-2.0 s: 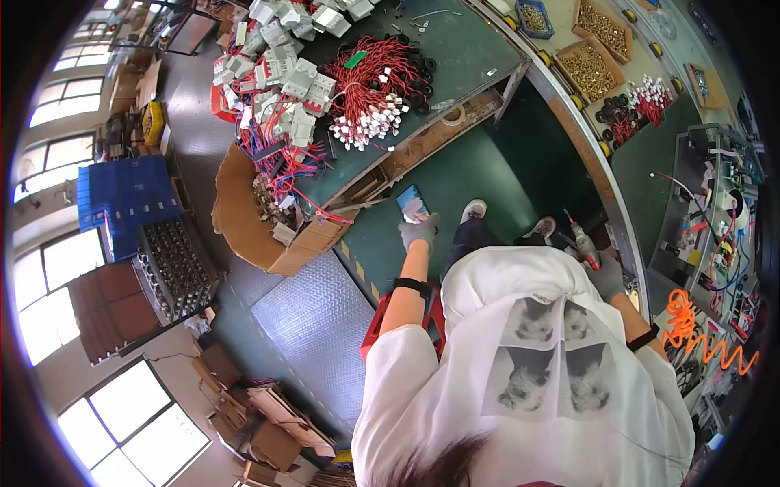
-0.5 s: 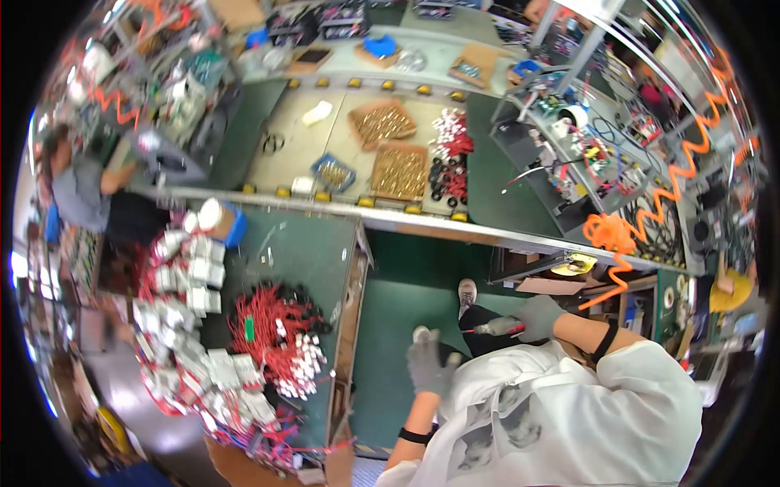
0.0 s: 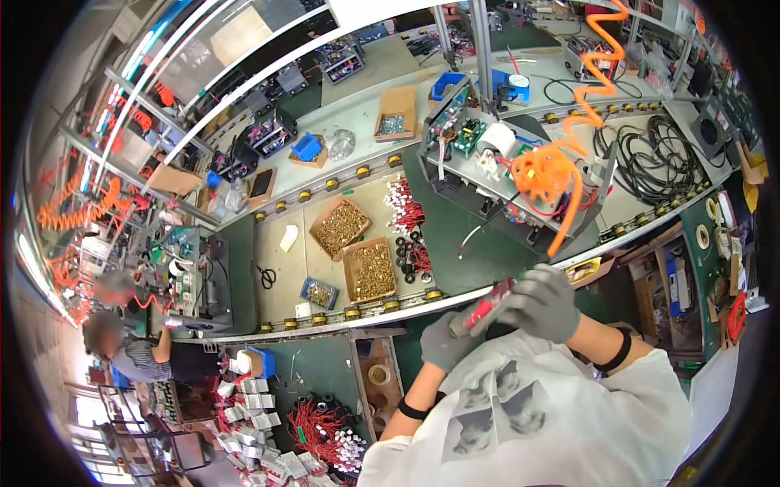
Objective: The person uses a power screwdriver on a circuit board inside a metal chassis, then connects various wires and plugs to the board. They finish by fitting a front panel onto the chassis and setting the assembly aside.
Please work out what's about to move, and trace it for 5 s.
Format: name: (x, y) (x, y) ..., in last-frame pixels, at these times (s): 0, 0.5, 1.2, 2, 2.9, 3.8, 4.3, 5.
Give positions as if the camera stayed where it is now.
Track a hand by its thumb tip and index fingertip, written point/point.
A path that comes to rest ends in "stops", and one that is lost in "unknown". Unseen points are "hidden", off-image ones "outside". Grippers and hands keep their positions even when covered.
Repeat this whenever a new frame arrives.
red power screwdriver: (485, 307) (562, 208) (484, 201) (484, 205) (555, 188) (567, 168) (563, 166) (594, 166)
left hand: (476, 331)/(463, 320) (517, 283)/(524, 262) (367, 279)/(361, 272) (357, 272)/(357, 272) (419, 215)/(429, 221) (478, 197)/(488, 207) (484, 191)/(493, 203) (527, 159)/(524, 157)
right hand: (504, 314)/(514, 304) (548, 237)/(540, 232) (480, 194)/(485, 196) (482, 196)/(485, 198) (550, 185)/(547, 185) (574, 162)/(568, 152) (568, 163)/(563, 153) (587, 161)/(588, 155)

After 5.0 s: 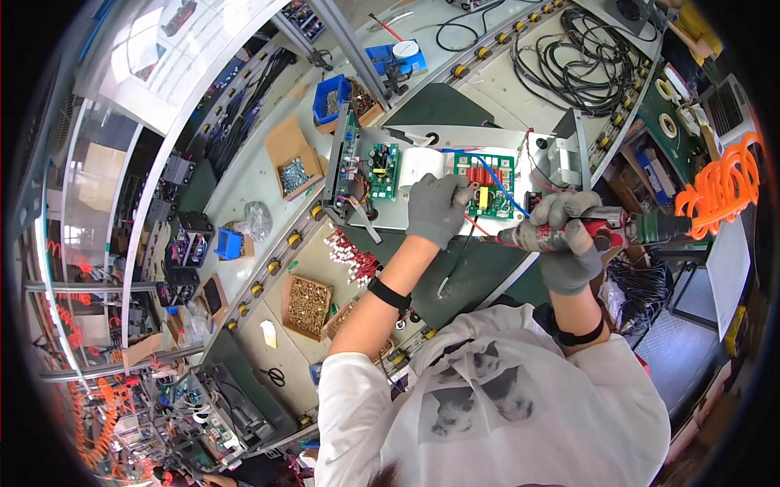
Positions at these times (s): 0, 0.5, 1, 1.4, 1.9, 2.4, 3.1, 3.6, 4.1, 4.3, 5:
red power screwdriver: (585, 231) (563, 186) (552, 182) (522, 146) (481, 143) (459, 150) (441, 141) (519, 210) (534, 230) (534, 222) (576, 202)
blue wire: (487, 168) (487, 168) (487, 168) (487, 168) (487, 168) (487, 168) (487, 168) (487, 168) (487, 168) (487, 168) (472, 166)
left hand: (472, 192)/(466, 188) (463, 190)/(458, 190) (463, 194)/(457, 190) (448, 180)/(442, 181) (437, 191)/(431, 188) (433, 197)/(434, 187) (432, 195)/(428, 183) (422, 235)/(430, 224) (433, 236)/(447, 232) (430, 243)/(443, 234) (444, 178)/(444, 156)
right hand: (575, 229)/(571, 208) (550, 180)/(548, 159) (521, 170)/(524, 159) (490, 140)/(495, 124) (452, 147)/(450, 137) (421, 171)/(422, 150) (406, 164)/(411, 155) (482, 199)/(487, 178) (508, 218)/(511, 194) (511, 211)/(512, 189) (554, 191)/(551, 172)

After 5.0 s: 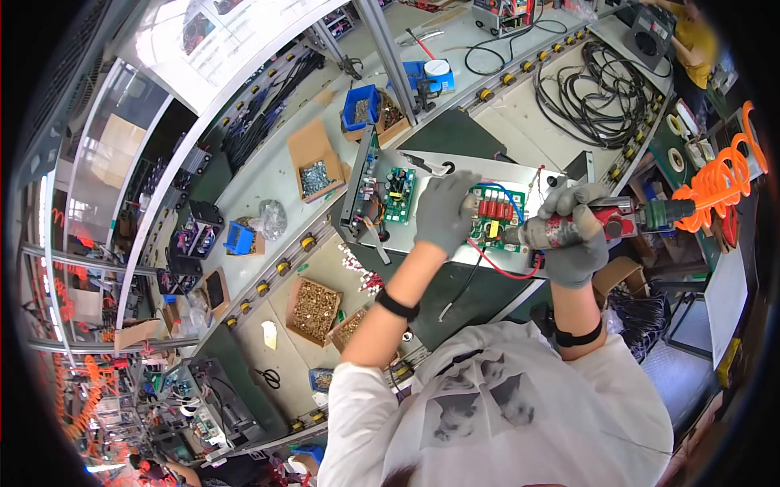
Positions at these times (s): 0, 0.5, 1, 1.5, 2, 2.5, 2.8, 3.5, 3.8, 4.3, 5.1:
red power screwdriver: (597, 225) (572, 200) (547, 190) (549, 181) (529, 175) (491, 157) (486, 151) (602, 256) (682, 304) (579, 284) (565, 281)
black cable with white plug: (463, 289) (463, 289) (463, 289) (463, 289) (463, 289) (463, 289) (463, 289) (463, 289) (463, 289) (463, 289) (420, 279)
blue wire: (500, 187) (500, 184) (493, 173) (493, 172) (480, 172) (487, 179) (491, 183) (500, 194) stops
left hand: (475, 196)/(478, 176) (471, 197)/(473, 193) (465, 197)/(472, 192) (471, 196)/(473, 190) (468, 192)/(470, 186) (458, 202)/(466, 192) (460, 205)/(467, 190) (468, 202)/(470, 192) (445, 274)/(439, 267) (398, 300)/(400, 301) (381, 310)/(380, 306)
right hand: (580, 214)/(578, 198) (551, 187)/(557, 174) (527, 175)/(532, 163) (532, 165)/(531, 157) (501, 164)/(510, 153) (457, 168)/(460, 154) (454, 159)/(460, 156) (574, 242)/(582, 211) (675, 291)/(681, 267) (567, 286)/(575, 274) (553, 285)/(564, 276)

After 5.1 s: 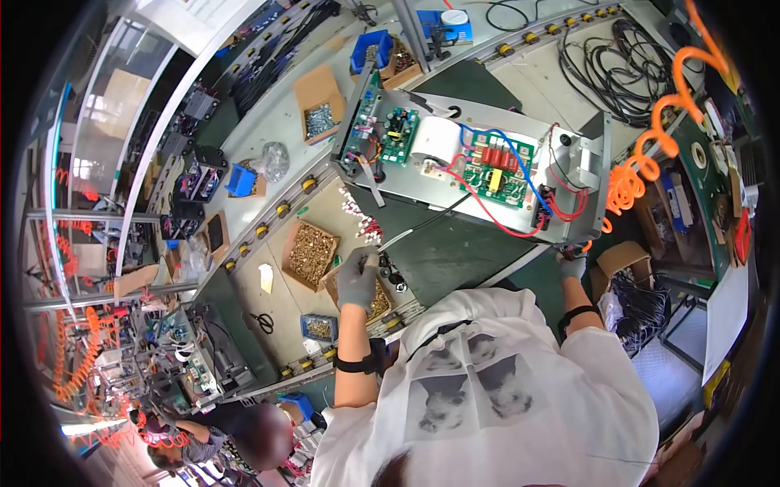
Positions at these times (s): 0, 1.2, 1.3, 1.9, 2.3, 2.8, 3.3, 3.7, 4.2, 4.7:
black cable with white plug: (417, 226) (340, 291) (336, 280) (345, 270) (443, 177) (441, 173) (439, 170) (423, 190) (433, 206) (433, 206)
left hand: (371, 255)/(371, 250) (356, 293)/(349, 282) (349, 292)/(337, 275) (352, 263)/(356, 251) (351, 265)/(355, 249) (355, 274)/(360, 264) (349, 280)/(354, 269) (356, 276)/(360, 267) (376, 256)/(381, 247) (391, 186)/(398, 188)
right hand: (557, 254)/(570, 247) (366, 289)/(350, 283) (362, 270)/(351, 265) (360, 264)/(343, 261) (391, 129)/(389, 119) (388, 128)/(388, 125) (383, 124)/(390, 116) (396, 160)/(383, 146) (466, 237)/(454, 208) (589, 220)/(615, 197)

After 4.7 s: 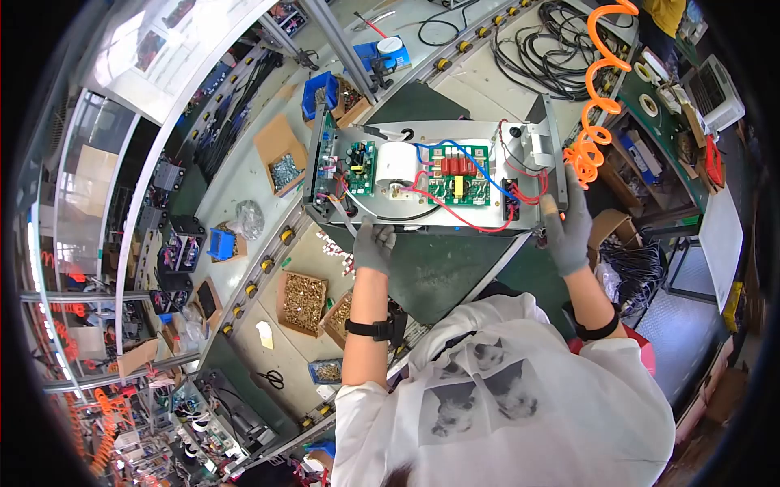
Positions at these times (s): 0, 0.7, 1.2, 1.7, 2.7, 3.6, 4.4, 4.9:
metal chassis with circuit boards: (433, 174) (449, 170) (452, 169) (437, 173) stops
black cable with white plug: (402, 218) (402, 218) (402, 218) (402, 218) (412, 202) hidden hidden hidden
grey ribbon cable: (345, 219) (345, 219) (345, 219) (368, 236) (355, 225) stops
left hand: (364, 218)/(371, 219) (392, 243)/(400, 239) (371, 286)/(370, 279) (390, 249)/(375, 246) (369, 229)/(363, 225) (369, 231)/(359, 213) (362, 226)/(362, 216) (362, 226)/(354, 211)
right hand: (552, 196)/(570, 167) (558, 147)/(558, 148) (558, 148)/(559, 154) (474, 216)/(467, 201) (388, 224)/(378, 219) (359, 188)/(347, 188) (360, 201)/(352, 197) (362, 196)/(356, 190)

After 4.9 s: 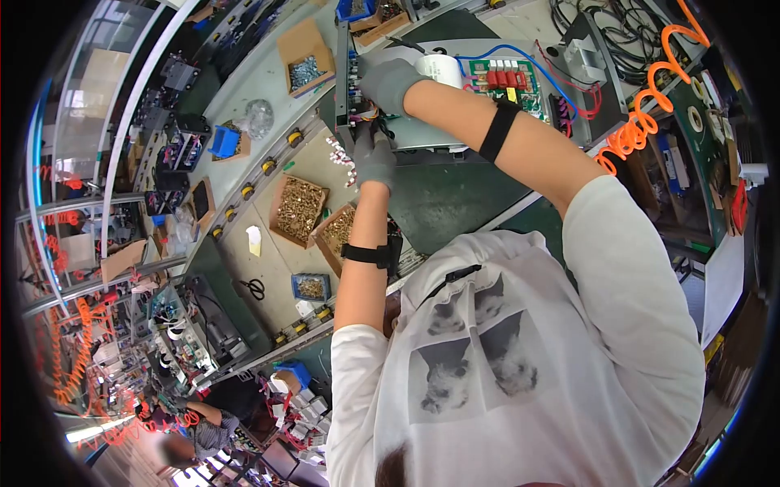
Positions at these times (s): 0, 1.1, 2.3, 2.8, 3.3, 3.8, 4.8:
metal chassis with circuit boards: (472, 91) (472, 91) (521, 65) (566, 41) (567, 41) (532, 69) (445, 109)
dark green work pallet: (445, 177) (449, 177) (482, 138) (521, 103) (525, 113) (489, 139) (425, 178)
black ferrite ring: (389, 134) (354, 157) stops
grey ribbon cable: (368, 122) (385, 154) hidden hidden hidden hidden hidden
short red wire with white plugs: hidden hidden hidden hidden (357, 190) (342, 189) (388, 195)
left hand: (377, 130)/(372, 114) (406, 177)/(384, 150) (448, 219)/(448, 204) (374, 184)/(368, 170) (354, 195)/(349, 190) (342, 194)/(349, 191) (373, 201)/(374, 186)
right hand: (384, 96)/(379, 91) (503, 212)/(499, 195) (501, 182)/(525, 175) (541, 147)/(567, 143) (539, 148)/(561, 148) (499, 193)/(523, 178) (400, 205)/(401, 199)

